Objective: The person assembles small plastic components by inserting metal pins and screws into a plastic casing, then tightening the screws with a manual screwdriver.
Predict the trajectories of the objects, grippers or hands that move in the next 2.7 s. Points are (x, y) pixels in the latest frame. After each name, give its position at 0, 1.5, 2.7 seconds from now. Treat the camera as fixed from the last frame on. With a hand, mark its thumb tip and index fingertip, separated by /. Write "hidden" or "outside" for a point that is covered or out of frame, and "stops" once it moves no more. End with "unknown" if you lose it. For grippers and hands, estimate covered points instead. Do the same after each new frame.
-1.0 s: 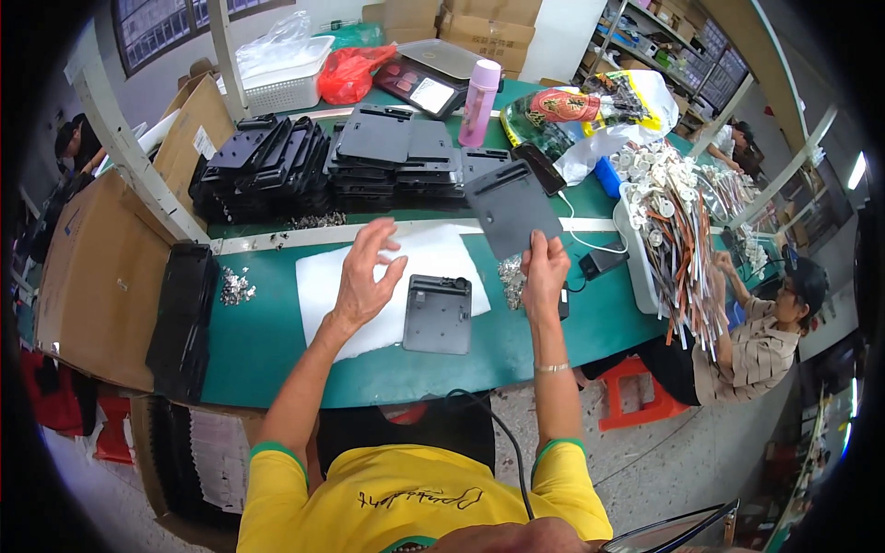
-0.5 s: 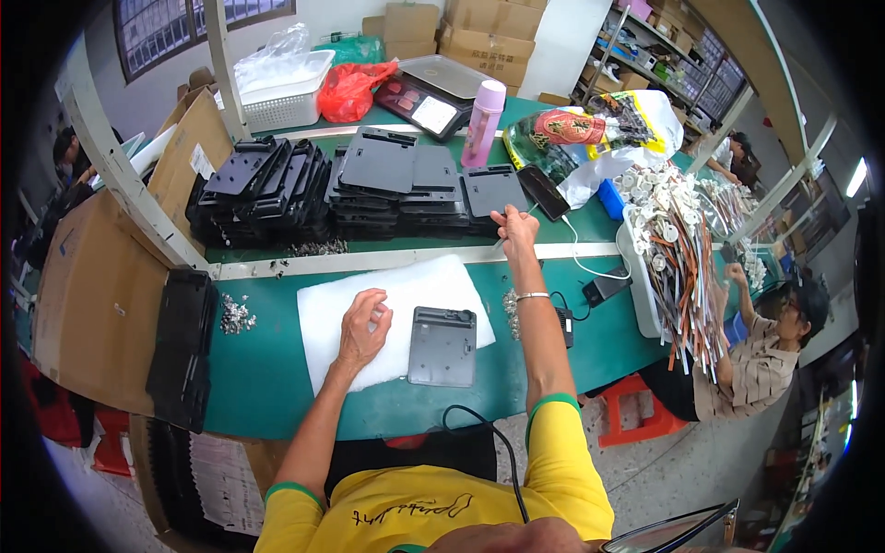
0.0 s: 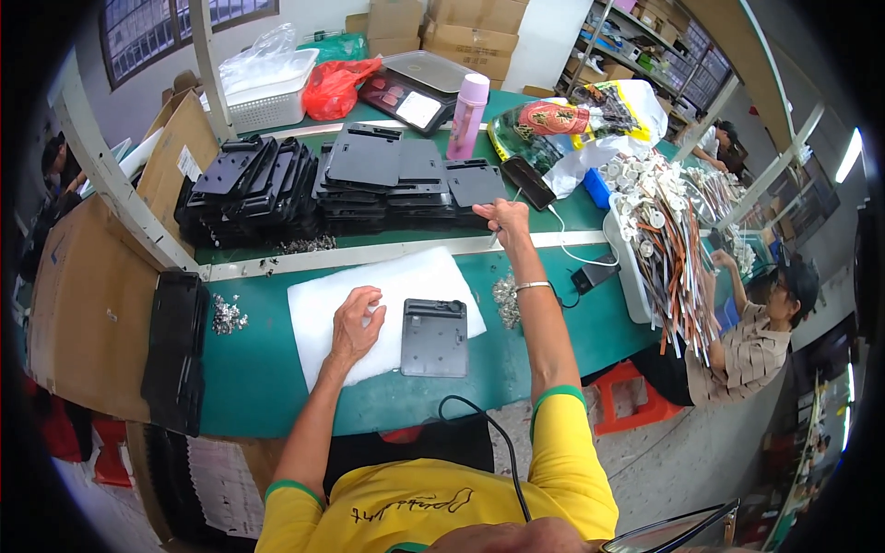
dark grey plastic casing: (434, 337) (436, 324) (477, 176)
small black-handled screwdriver: (498, 235) (526, 264) (526, 264)
left hand: (381, 309)/(379, 295) (410, 323)/(415, 315) (410, 308)/(410, 299)
right hand: (493, 201)/(487, 206) (471, 312)/(484, 304) (507, 180)/(506, 186)

